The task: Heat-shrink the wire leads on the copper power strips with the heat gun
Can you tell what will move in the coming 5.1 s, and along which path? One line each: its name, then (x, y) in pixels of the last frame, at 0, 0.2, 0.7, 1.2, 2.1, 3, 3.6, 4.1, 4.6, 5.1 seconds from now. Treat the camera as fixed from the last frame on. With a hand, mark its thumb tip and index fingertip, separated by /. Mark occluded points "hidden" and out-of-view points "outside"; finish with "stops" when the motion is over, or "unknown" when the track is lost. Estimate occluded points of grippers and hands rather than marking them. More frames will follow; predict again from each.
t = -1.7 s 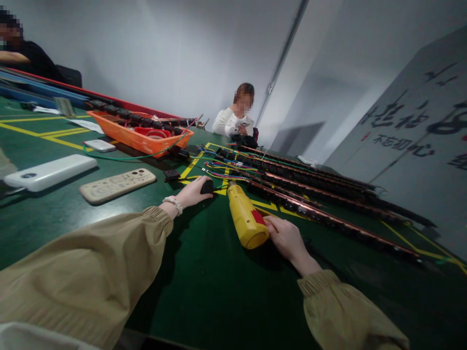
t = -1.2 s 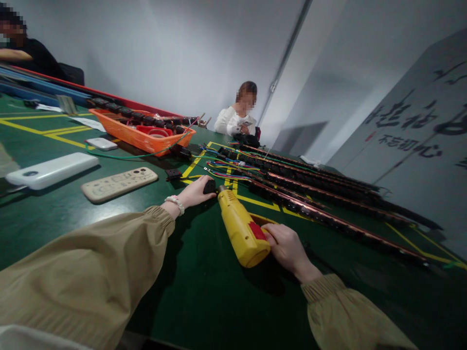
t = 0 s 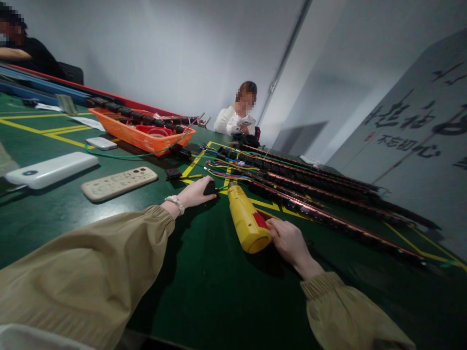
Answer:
yellow heat gun: (248, 221) (245, 227) (243, 230) (248, 221) (240, 231) (249, 221) (242, 231) (248, 218) (247, 222) (244, 228)
right hand: (268, 224)/(265, 228) (266, 229)/(262, 232) (264, 230)/(261, 235) (268, 223)/(266, 228) (261, 233)/(259, 237) (269, 223)/(266, 229) (263, 232)/(261, 237) (268, 220)/(266, 228) (269, 239)/(263, 229) (259, 255)/(260, 234)

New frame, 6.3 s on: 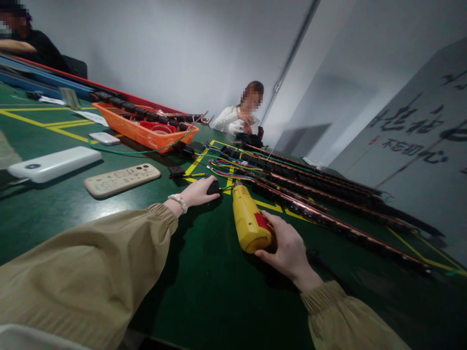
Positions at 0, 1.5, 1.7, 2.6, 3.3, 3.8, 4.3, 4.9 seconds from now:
yellow heat gun: (250, 221) (242, 233) (241, 232) (249, 221) (246, 235) (252, 224) (251, 227) (245, 235)
right hand: (253, 251)/(262, 214) (243, 276)/(247, 247) (240, 274)/(245, 239) (248, 248)/(257, 210) (249, 276)/(253, 222) (252, 253)/(258, 212) (252, 258)/(259, 215) (249, 276)/(251, 220)

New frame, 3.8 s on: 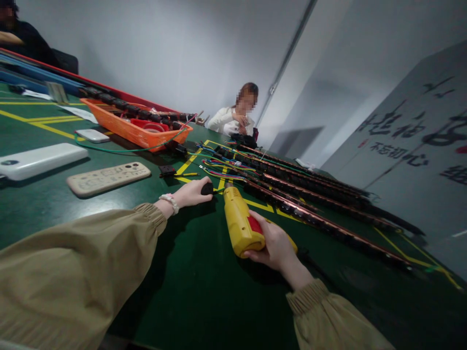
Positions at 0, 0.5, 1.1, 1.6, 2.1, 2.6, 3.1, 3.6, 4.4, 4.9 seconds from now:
yellow heat gun: (242, 224) (242, 227) (235, 234) (241, 222) (240, 228) (235, 235) (235, 233) (242, 224) (244, 220) (239, 229)
right hand: (242, 253)/(249, 212) (242, 258)/(249, 215) (238, 276)/(241, 219) (240, 251)/(248, 208) (239, 261)/(246, 212) (236, 276)/(240, 217) (237, 275)/(241, 217) (240, 254)/(247, 209) (243, 246)/(252, 206) (238, 264)/(245, 214)

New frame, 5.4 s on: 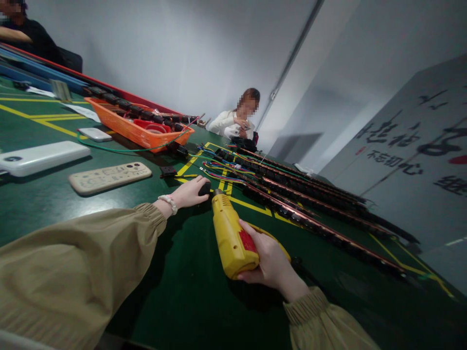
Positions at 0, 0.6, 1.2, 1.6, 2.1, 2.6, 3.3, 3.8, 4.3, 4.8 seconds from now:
yellow heat gun: (234, 236) (240, 227) (240, 230) (236, 235) (240, 227) (241, 228) (234, 238) (241, 227) stops
black connector with wire leads: (205, 190) (204, 190) (205, 190) (205, 190) (205, 190) (205, 190) (205, 190) (205, 189) (194, 178) (171, 159)
left hand: (209, 195)/(210, 185) (210, 197)/(208, 186) (211, 197)/(209, 186) (210, 197)/(209, 186) (210, 197)/(209, 185) (210, 197)/(209, 186) (209, 197)/(209, 186) (208, 197)/(209, 185) (200, 183)/(196, 176) (176, 162)/(179, 157)
right hand: (235, 278)/(240, 221) (238, 255)/(247, 213) (240, 262)/(248, 215) (237, 276)/(243, 219) (238, 256)/(246, 212) (239, 258)/(247, 213) (236, 281)/(239, 221) (240, 256)/(248, 213) stops

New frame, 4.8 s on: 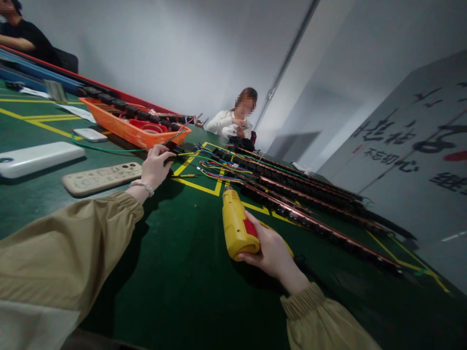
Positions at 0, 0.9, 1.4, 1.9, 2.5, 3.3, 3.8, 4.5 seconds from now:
yellow heat gun: (239, 226) (239, 225) (239, 226) (240, 226) (230, 236) (239, 225) (234, 228) (229, 230)
black connector with wire leads: (174, 174) (189, 177) (205, 191) (196, 181) (202, 189) stops
left hand: (172, 162)/(176, 156) (194, 178)/(198, 176) (207, 194)/(205, 186) (201, 183)/(199, 176) (207, 196)/(204, 184) stops

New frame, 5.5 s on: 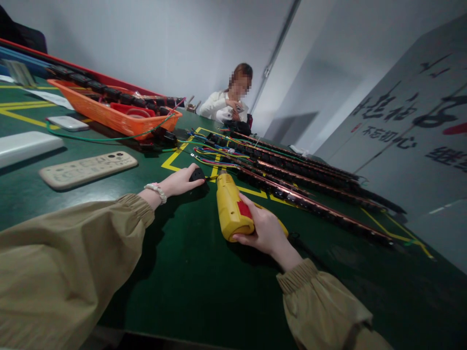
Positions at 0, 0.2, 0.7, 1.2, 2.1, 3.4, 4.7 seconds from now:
yellow heat gun: (233, 208) (226, 214) (223, 216) (233, 208) (223, 219) (235, 208) (237, 208)
left hand: (204, 181)/(200, 171) (204, 181)/(200, 171) (198, 169)/(195, 164) (203, 176)/(202, 170) (201, 174)/(196, 168) (200, 177)/(195, 171) (198, 172)/(197, 173)
right hand: (231, 237)/(239, 194) (224, 247)/(231, 198) (222, 254)/(228, 201) (231, 237)/(238, 194) (223, 258)/(229, 202) (233, 236)/(241, 193) (237, 236)/(244, 194)

